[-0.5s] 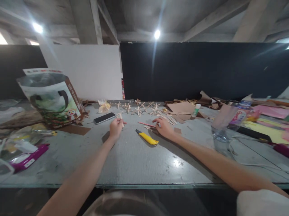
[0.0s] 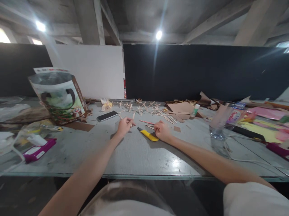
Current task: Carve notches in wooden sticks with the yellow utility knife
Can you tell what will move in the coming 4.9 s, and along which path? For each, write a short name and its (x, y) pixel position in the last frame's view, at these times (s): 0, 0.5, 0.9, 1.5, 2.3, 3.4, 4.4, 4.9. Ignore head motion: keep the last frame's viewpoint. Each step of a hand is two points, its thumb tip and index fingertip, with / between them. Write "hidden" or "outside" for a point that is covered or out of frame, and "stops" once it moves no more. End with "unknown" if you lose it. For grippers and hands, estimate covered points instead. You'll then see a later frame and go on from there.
yellow utility knife: (149, 135) (150, 136) (148, 135) (147, 123) (148, 125) stops
short wooden stick: (133, 118) (139, 129) (141, 119) (132, 117) (135, 119) stops
left hand: (135, 119)/(132, 122) (149, 131)/(144, 133) (142, 123)/(141, 121) (135, 120)/(132, 120) (138, 123)/(134, 122) stops
right hand: (156, 131)/(156, 133) (146, 126)/(147, 128) (145, 129)/(146, 130) (149, 125)/(146, 122) (147, 127)/(143, 122) (147, 127)/(143, 123) (147, 127)/(140, 121) (147, 127)/(141, 121)

